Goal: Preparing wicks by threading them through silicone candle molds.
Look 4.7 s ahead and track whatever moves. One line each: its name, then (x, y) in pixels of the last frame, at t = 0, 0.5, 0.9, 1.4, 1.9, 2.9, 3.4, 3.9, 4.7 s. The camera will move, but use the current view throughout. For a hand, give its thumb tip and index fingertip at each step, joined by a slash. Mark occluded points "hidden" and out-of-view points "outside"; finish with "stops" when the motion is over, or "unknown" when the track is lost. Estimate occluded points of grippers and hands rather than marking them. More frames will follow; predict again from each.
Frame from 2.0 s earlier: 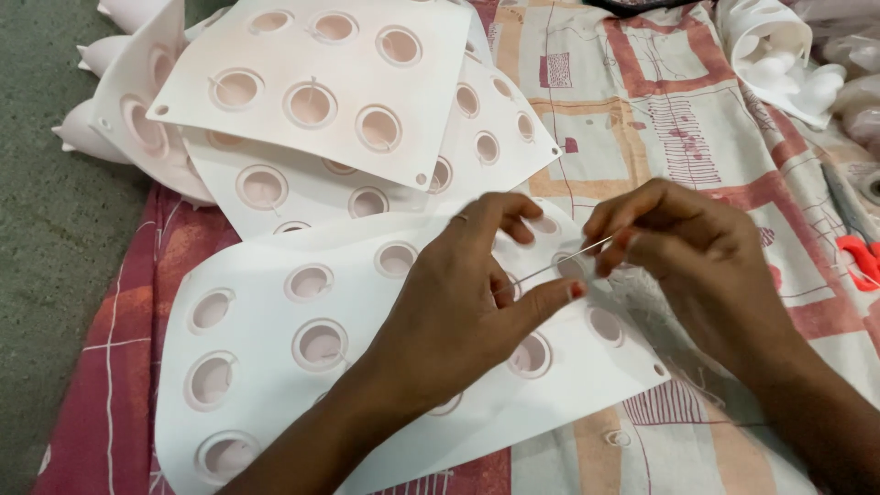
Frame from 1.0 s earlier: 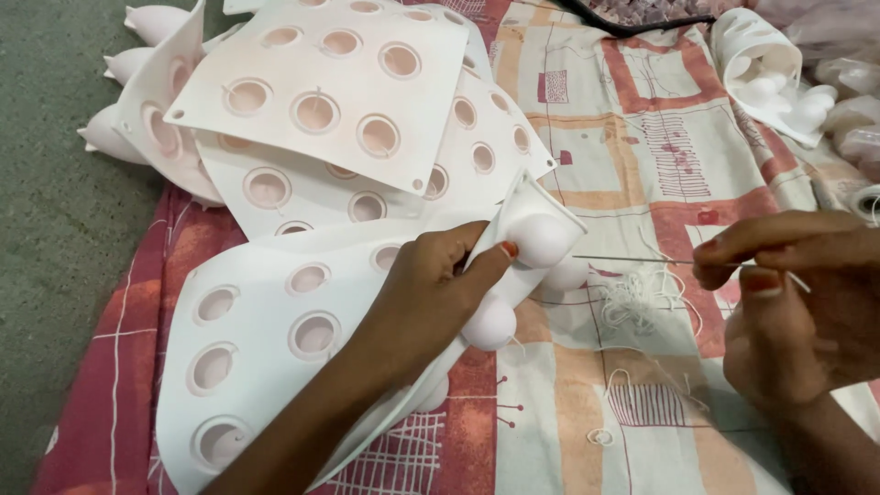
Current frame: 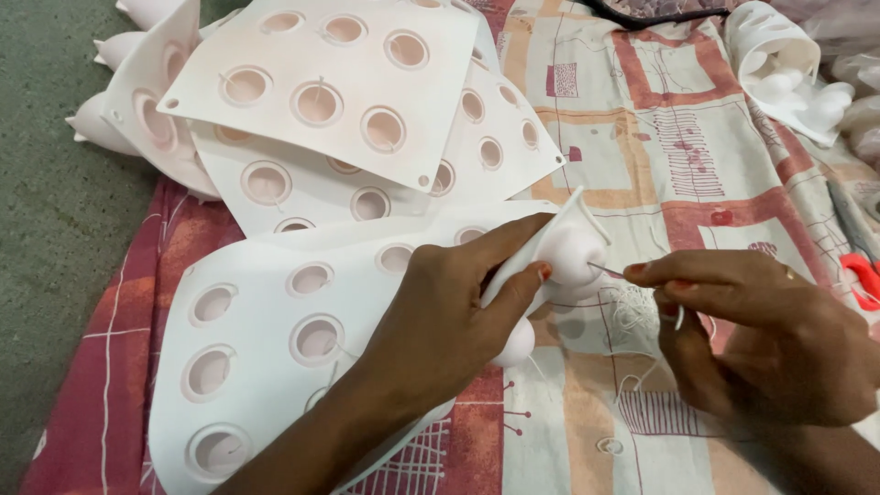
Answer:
white silicone candle mold: (385, 344) (379, 345) (392, 340) (414, 337) stops
long metal needle: (613, 272) (611, 262) (626, 283) (597, 311) hidden hidden hidden (626, 275) hidden
single white wick: (681, 316) (643, 326) (611, 343) hidden hidden hidden hidden hidden hidden
bundle of cut white wicks: (638, 311) (638, 311) (638, 311) hidden hidden hidden hidden hidden (674, 319)
left hand: (540, 271)/(544, 221) (517, 259)/(542, 222) (543, 288)/(548, 257) (572, 302)/(574, 276) (599, 340)/(592, 276) (574, 375)/(590, 316) (579, 375)/(589, 284) (585, 369)/(588, 278) (488, 245)/(449, 223)
right hand: (673, 283)/(686, 275) (637, 271)/(644, 257) (629, 301)/(633, 257) (759, 266)/(653, 261) (609, 343)/(599, 322) (681, 312)/(668, 306) (608, 349)/(593, 333) (644, 296)/(632, 276) (654, 349)/(625, 293)

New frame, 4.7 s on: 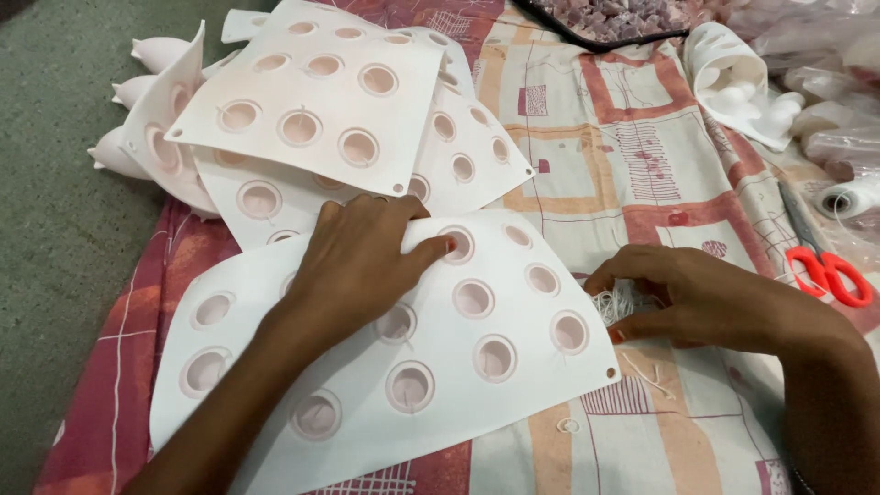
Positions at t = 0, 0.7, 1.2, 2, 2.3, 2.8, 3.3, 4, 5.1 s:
white silicone candle mold: (396, 330) (401, 153) (406, 223) (406, 223) (406, 223) (388, 232) (391, 228) (397, 230) (399, 246)
bundle of cut white wicks: (617, 302) (599, 313) (601, 303) (698, 283) (699, 307) (699, 307) (699, 307) (707, 303) hidden
left hand: (450, 246)/(419, 231) (295, 165)/(325, 127) (360, 378)/(372, 340) (197, 317)/(144, 263) (239, 301)/(196, 251) (244, 309)/(214, 273) (239, 314)/(212, 269) (227, 317)/(220, 283) (248, 351)/(237, 321)
right hand: (611, 334)/(587, 287) (600, 325)/(598, 314) (608, 336)/(592, 290) (742, 290)/(723, 273) (698, 337)/(686, 275) (627, 286)/(630, 258) (725, 284)/(722, 257) (721, 306)/(720, 272) (593, 309)/(609, 266)

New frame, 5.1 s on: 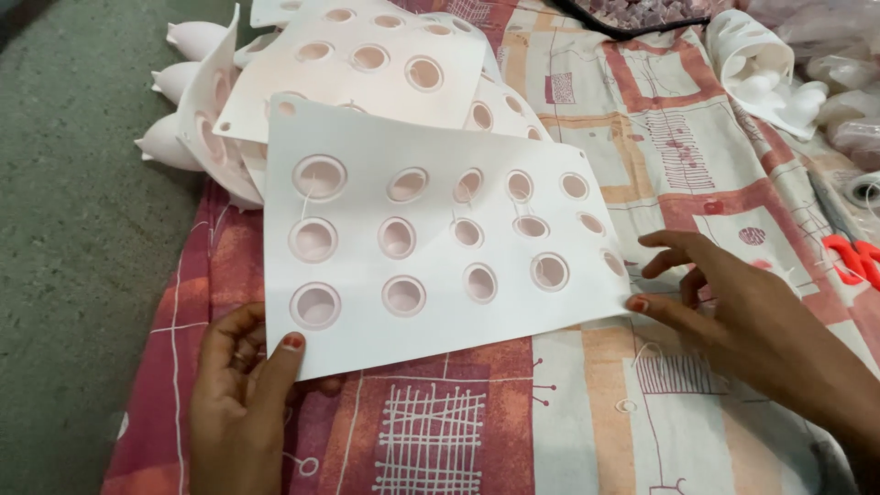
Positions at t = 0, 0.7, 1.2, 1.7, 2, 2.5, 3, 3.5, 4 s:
white silicone candle mold: (451, 234) (444, 224) (514, 253) stops
long metal needle: hidden hidden hidden hidden hidden (681, 224) (681, 222) (559, 218) (519, 155)
left hand: (294, 341)/(277, 310) (371, 368)/(368, 362) (411, 359)/(405, 366) (422, 365)/(413, 369) (405, 370)/(393, 373) (440, 374)/(412, 379) (650, 250)/(639, 237) (526, 154)/(536, 166) (508, 159)/(522, 181)

